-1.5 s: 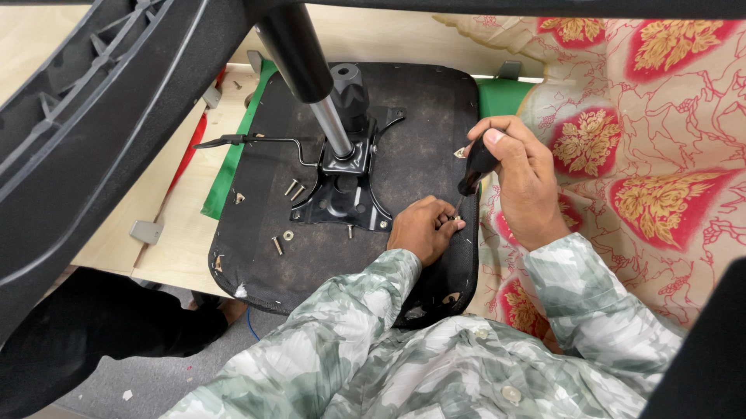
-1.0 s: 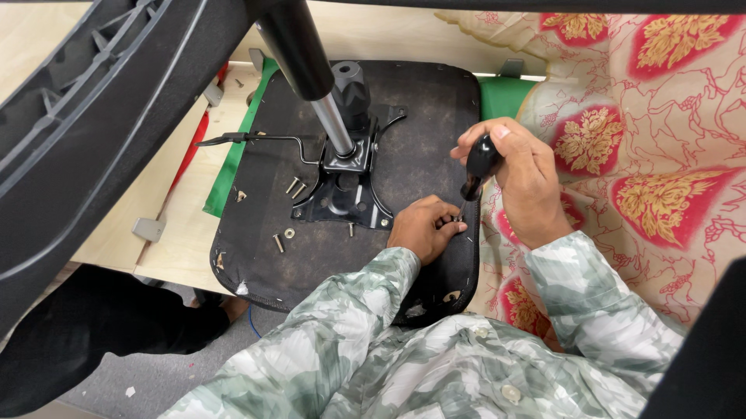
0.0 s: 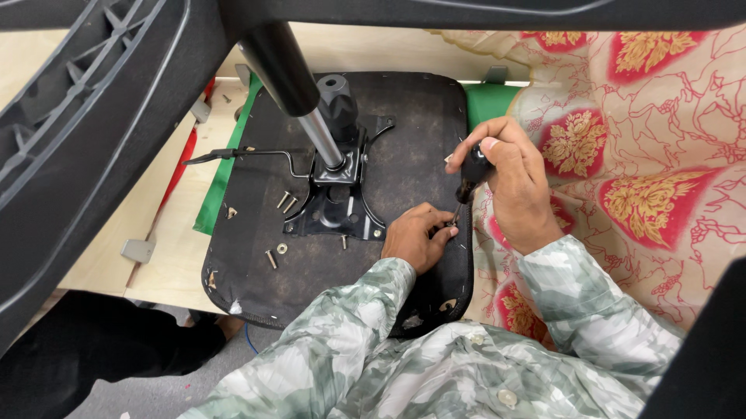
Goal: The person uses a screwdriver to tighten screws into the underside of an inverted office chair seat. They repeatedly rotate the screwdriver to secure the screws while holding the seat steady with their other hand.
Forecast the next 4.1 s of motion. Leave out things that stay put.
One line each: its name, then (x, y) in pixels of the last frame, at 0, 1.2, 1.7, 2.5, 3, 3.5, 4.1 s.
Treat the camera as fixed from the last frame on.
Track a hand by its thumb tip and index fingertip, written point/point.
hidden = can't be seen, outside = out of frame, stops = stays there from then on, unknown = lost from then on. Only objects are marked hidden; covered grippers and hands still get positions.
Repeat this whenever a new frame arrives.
black-handled screwdriver: (471, 177) (431, 177) (446, 181) (450, 181) (461, 167) (464, 167) (463, 174)
small silver screw: (452, 225) (429, 217) (442, 218) stops
left hand: (455, 231)/(452, 218) (442, 222)/(425, 217) (448, 223)/(441, 212) stops
right hand: (492, 143)/(470, 143) (436, 148)/(418, 148) (461, 150)/(444, 150) (463, 144)/(438, 160) (479, 127)/(450, 143) (468, 132)/(467, 133) (483, 129)/(464, 143)

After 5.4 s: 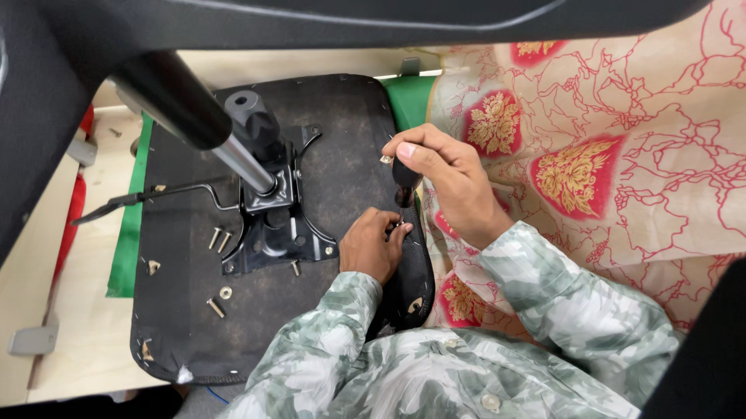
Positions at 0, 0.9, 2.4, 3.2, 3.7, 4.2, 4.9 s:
right hand: (407, 148)/(390, 154) (431, 127)/(411, 142) (406, 173)/(388, 169) (410, 158)/(384, 156) (422, 127)/(390, 147) (417, 137)/(387, 149) (422, 135)/(398, 142)

